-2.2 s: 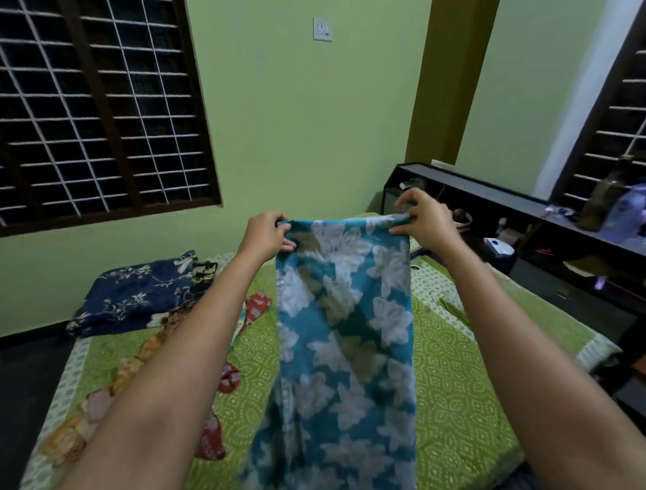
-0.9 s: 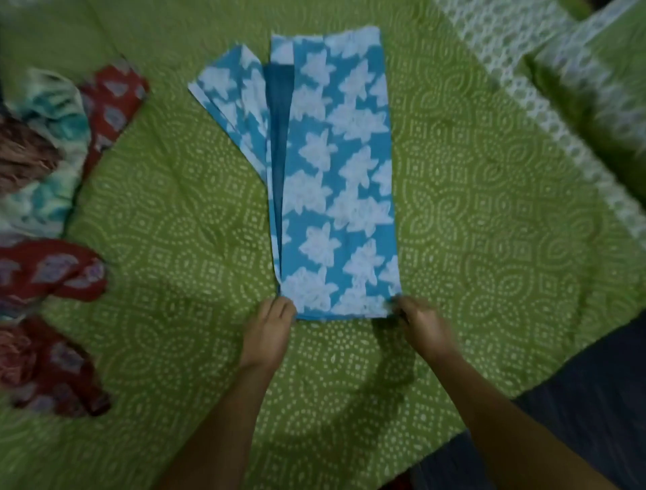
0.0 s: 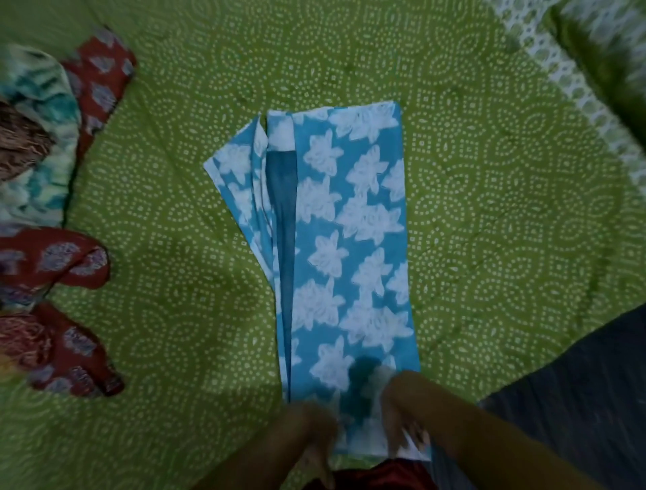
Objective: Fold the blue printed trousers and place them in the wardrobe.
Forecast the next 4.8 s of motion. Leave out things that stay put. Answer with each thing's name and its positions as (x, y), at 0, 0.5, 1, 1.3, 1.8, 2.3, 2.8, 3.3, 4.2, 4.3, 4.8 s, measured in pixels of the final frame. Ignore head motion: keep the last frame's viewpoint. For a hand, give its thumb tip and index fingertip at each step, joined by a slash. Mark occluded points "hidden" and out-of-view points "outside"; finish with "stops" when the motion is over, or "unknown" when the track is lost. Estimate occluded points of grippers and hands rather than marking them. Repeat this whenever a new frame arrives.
blue floral printed garment: (345, 273) (347, 260) (341, 262) (340, 260) (336, 264) (326, 271) (321, 279) (327, 277) (324, 278) (325, 278) (320, 285)
left hand: (328, 442)/(324, 425) (335, 199)/(320, 169) (231, 212)/(199, 239) (252, 173)/(243, 193) (149, 244)/(150, 250) (135, 245)/(136, 247) (140, 258)/(137, 262) (155, 260)/(123, 268) (141, 273)/(118, 271) (144, 253)/(120, 268) (199, 240)/(196, 237)
right hand: (365, 380)/(372, 379) (363, 191)/(367, 162) (331, 222)/(327, 220) (333, 227)/(336, 228) (293, 251)/(294, 244) (251, 282)/(233, 258) (239, 318)/(223, 285) (247, 291)/(239, 272) (231, 308)/(228, 292) (245, 286)/(252, 279) (272, 256)/(256, 268)

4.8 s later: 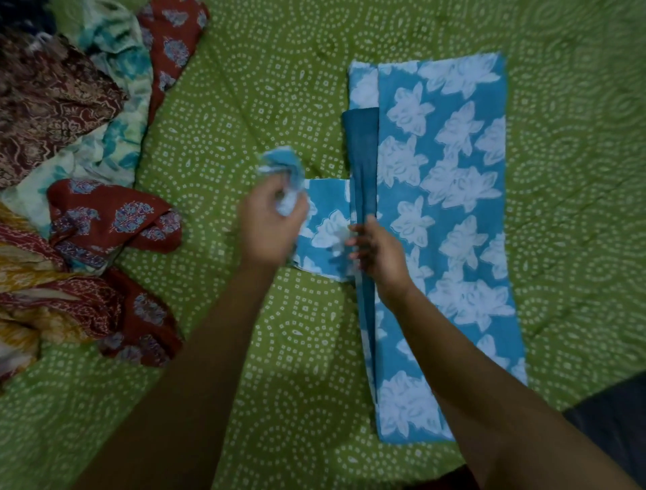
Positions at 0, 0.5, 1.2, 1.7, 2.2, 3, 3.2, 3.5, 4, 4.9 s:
blue floral printed garment: (434, 248) (438, 244) (432, 238) (430, 222) (433, 178) (424, 225) (419, 223) (425, 184) (418, 205) (417, 204)
left hand: (299, 193)/(295, 190) (414, 257)/(391, 226) (383, 330)/(409, 298) (374, 294)/(379, 290) (386, 231)/(390, 238) (351, 279)/(395, 256) (347, 277)/(390, 240) (362, 202)/(355, 205) (375, 236)/(362, 240) (384, 206)/(354, 176)
right hand: (369, 217)/(348, 232) (478, 257)/(473, 260) (515, 336)/(492, 305) (498, 289)/(488, 288) (488, 240)/(484, 263) (509, 292)/(481, 255) (483, 262)/(445, 250) (479, 208)/(471, 208) (479, 238)/(476, 247) (457, 197)/(494, 180)

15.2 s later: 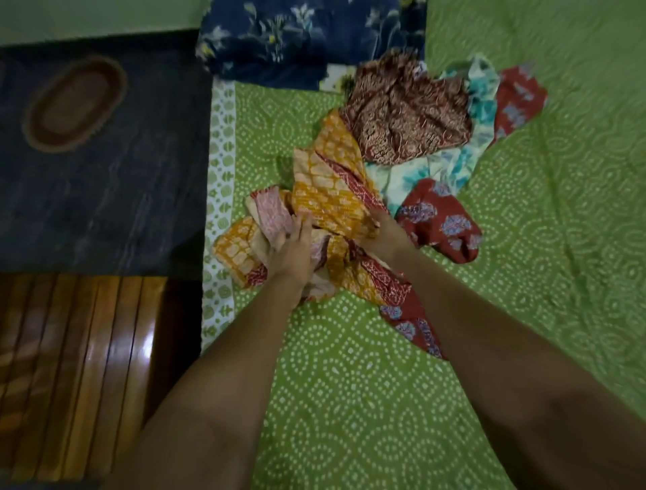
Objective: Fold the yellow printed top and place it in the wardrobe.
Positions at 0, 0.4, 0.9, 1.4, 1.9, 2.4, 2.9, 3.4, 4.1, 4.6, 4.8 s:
yellow printed top with red stripe: (328, 222) (325, 245) (325, 320) (321, 330) (342, 324) (341, 321) (327, 337) hidden hidden hidden hidden
left hand: (309, 257)/(307, 212) (324, 313)/(316, 303) (296, 328)/(288, 304) (357, 359)/(364, 360) (310, 335)/(282, 316) (290, 319)/(279, 304) (262, 359)/(255, 337) unknown
right hand: (356, 243)/(369, 217) (369, 328)/(370, 318) (363, 296)/(364, 271) (409, 292)/(411, 275) (397, 321)/(409, 297) (365, 302)/(376, 288) (342, 301)/(352, 286) unknown

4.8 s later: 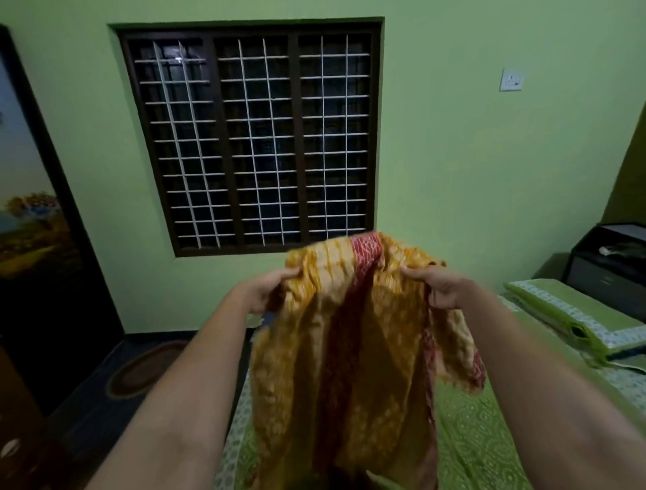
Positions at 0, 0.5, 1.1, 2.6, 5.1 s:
yellow printed top with red stripe: (348, 359) (338, 397) (341, 350) (327, 397) (402, 312)
left hand: (303, 267)/(306, 285) (262, 316)/(266, 330) (251, 270)/(244, 276) (245, 330)/(245, 328) (363, 199)/(369, 187)
right hand: (397, 270)/(393, 278) (402, 305)/(416, 316) (416, 271)/(417, 276) (417, 339)/(415, 332) unknown

